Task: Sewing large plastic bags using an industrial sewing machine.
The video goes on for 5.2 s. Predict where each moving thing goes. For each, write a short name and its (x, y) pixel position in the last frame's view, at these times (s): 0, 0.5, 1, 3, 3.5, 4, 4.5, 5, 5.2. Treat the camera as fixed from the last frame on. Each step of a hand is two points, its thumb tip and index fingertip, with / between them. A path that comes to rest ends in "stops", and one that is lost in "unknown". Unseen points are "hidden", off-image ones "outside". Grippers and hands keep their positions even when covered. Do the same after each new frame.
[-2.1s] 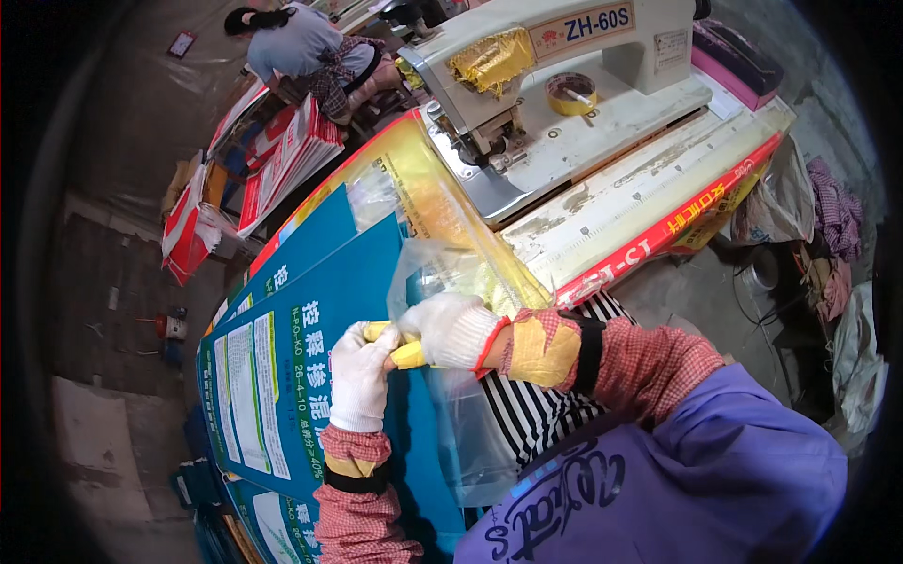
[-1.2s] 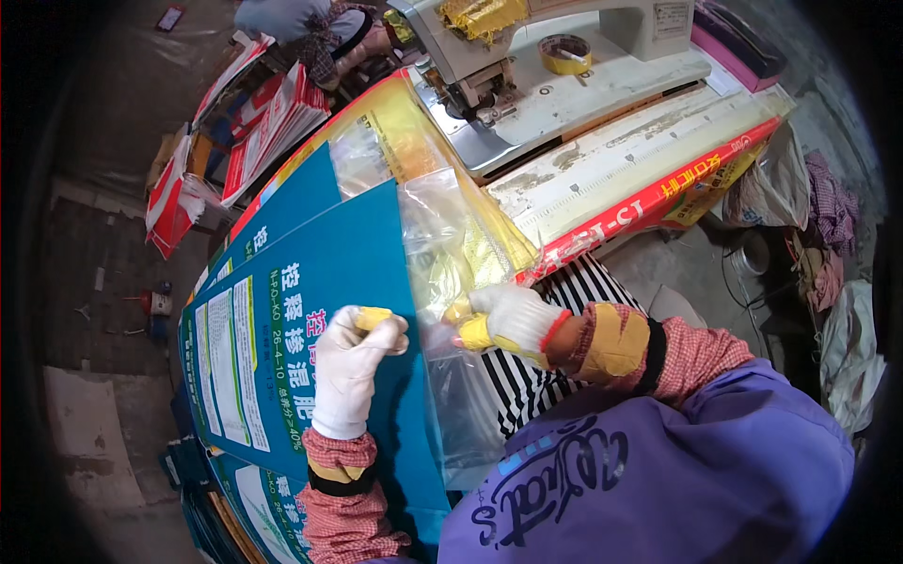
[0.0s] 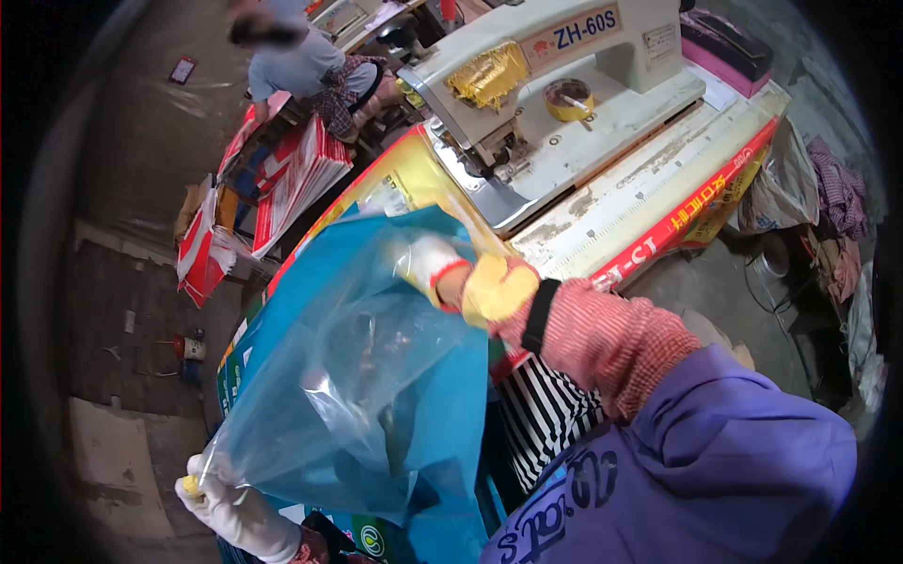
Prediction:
teal printed bag with clear liner: (346, 388) (357, 386) (384, 409) (385, 229) (417, 218) (440, 210) (491, 323) (476, 340) (479, 340)
left hand: (217, 468)/(217, 470) (491, 527)/(496, 523) (428, 267)/(436, 260) (310, 141)/(315, 143) (261, 184)/(255, 204) (416, 174)/(410, 180) (443, 171)/(451, 159) (447, 204)/(447, 204) (460, 194)/(462, 194)
right hand: (384, 267)/(401, 267) (392, 226)/(393, 248) (372, 412)/(352, 348) (517, 260)/(505, 260) (286, 401)/(283, 399) (552, 298)/(540, 286) (621, 305)/(610, 282) (618, 300)/(633, 319) (623, 307)/(654, 329)

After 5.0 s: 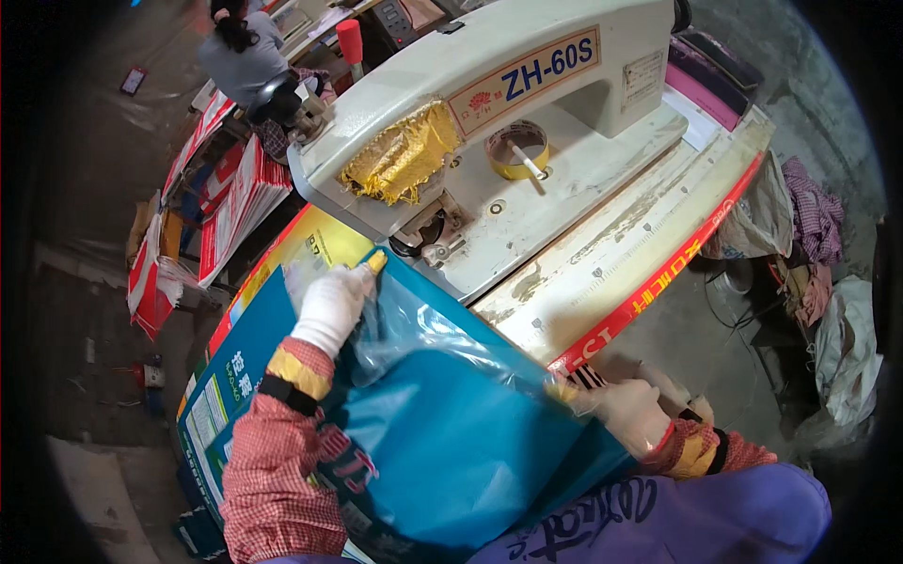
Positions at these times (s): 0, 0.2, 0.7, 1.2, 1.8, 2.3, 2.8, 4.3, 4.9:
teal printed bag with clear liner: (409, 444) (413, 441) (345, 351) (316, 316) (331, 338) (315, 371) (352, 397) (337, 353) (290, 356)
left hand: (368, 282)/(368, 279) (382, 269)/(385, 266) (287, 207)/(293, 195) (474, 493)/(438, 417) (391, 477)/(419, 452) (416, 562)/outside (499, 530)/(493, 531) (494, 534)/(478, 530) outside/(382, 562)
right hand: (559, 402)/(578, 402) (566, 400)/(602, 405) (427, 299)/(433, 293) (415, 302)/(415, 291) (395, 306)/(411, 294) (405, 301)/(407, 301) (451, 359)/(441, 340) (440, 230)/(440, 254) (399, 372)/(398, 354)

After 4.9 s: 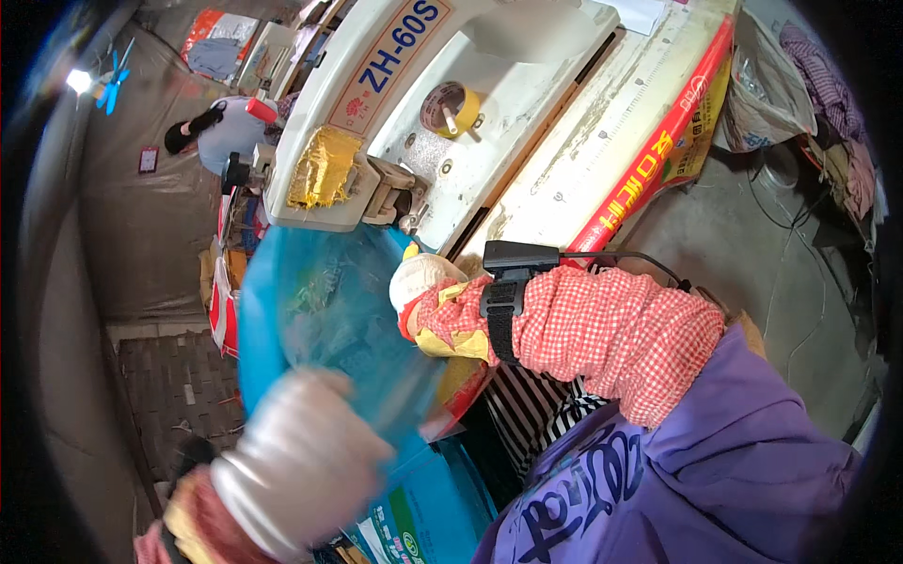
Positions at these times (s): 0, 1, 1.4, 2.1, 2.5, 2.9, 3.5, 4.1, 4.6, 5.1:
teal printed bag with clear liner: (317, 324) (326, 338) (296, 317) (240, 340) (231, 413) (228, 411) (325, 418) (331, 448) (307, 488) (337, 484)
left hand: (355, 470)/(353, 465) (463, 474)/(435, 465) (461, 332)/(456, 332) (286, 446)/(282, 446) (320, 417)/(269, 407) (221, 415)/(216, 406) (358, 478)/(357, 470) (500, 501)/(501, 493) (431, 523)/(443, 513) (449, 505)/(438, 497)
right hand: (437, 324)/(433, 308) (464, 278)/(466, 279) (438, 267)/(445, 256) (399, 280)/(392, 266) (338, 359)/(343, 336) (364, 321)/(334, 267) (471, 443)/(465, 448) (434, 353)/(427, 351) (385, 335)/(389, 331) (396, 308)/(385, 304)

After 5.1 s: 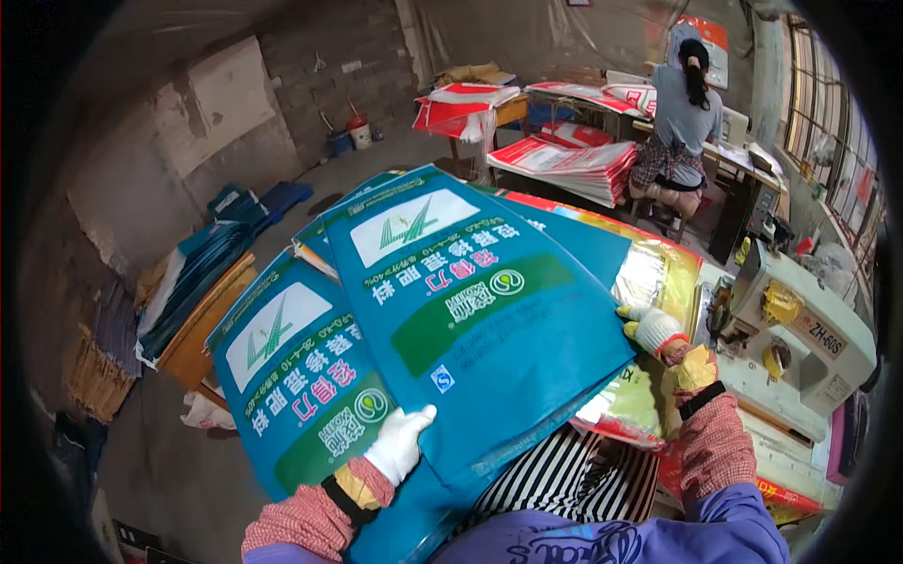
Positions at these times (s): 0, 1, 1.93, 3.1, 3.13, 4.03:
teal printed bag with clear liner: (459, 303) (361, 404) (419, 373) stops
teal printed bag with clear liner: (578, 243) (578, 243) (479, 280) (474, 280) (473, 281) (481, 291)
left hand: (426, 427)/(432, 413) (344, 514)/(344, 508) (558, 373)/(559, 368) (588, 351)/(581, 339) (583, 346)/(576, 337) (548, 287)/(542, 282)
right hand: (627, 329)/(620, 314) (510, 401)/(512, 396) (551, 475)/(545, 458) (584, 327)/(581, 345) (583, 328)/(583, 346) (515, 398)/(514, 393)

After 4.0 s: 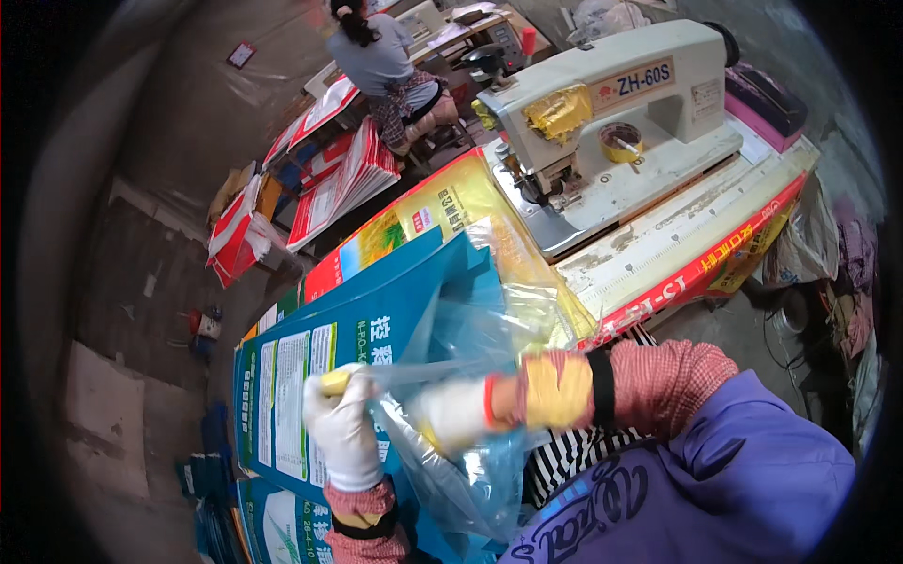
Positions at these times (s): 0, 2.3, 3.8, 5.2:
teal printed bag with clear liner: (360, 374) (431, 360) (504, 377) (446, 308)
left hand: (351, 372)/(344, 372) (374, 113)/(370, 118) (506, 202)/(511, 193) (456, 140)/(452, 126)
right hand: (447, 442)/(445, 435) (611, 357)/(611, 355) (639, 366)/(634, 364) (543, 230)/(545, 236)

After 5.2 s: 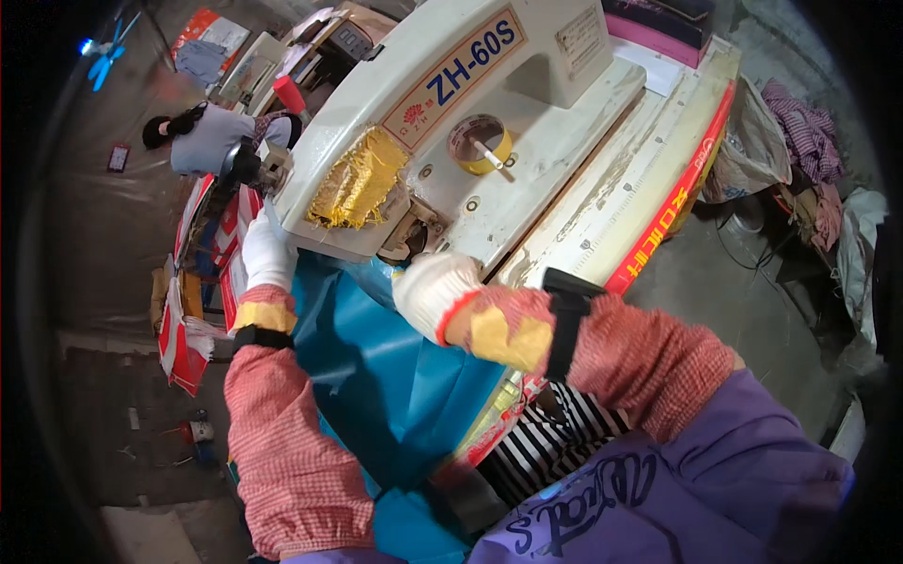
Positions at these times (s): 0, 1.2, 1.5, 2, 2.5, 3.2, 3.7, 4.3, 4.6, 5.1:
teal printed bag with clear liner: (374, 374) (320, 392) (338, 387) (328, 399) (318, 409) (346, 423) (307, 413) (314, 418) (339, 421) (348, 411)
left hand: (294, 222)/(285, 207) outside (502, 523)/(451, 520) (448, 522)/(417, 519) (476, 533)/(472, 520) (523, 534)/(512, 522) (532, 508)/(492, 446) (504, 516)/(466, 506) (489, 537)/(462, 535) (531, 531)/(517, 525)
right hand: (417, 295)/(425, 294) (418, 313)/(421, 310) (462, 404)/(459, 398) (461, 434)/(461, 430) (455, 468)/(438, 451) (445, 355)/(429, 339) (504, 393)/(483, 385) (480, 390)/(476, 389) (456, 373)/(442, 358) (463, 343)/(454, 326)

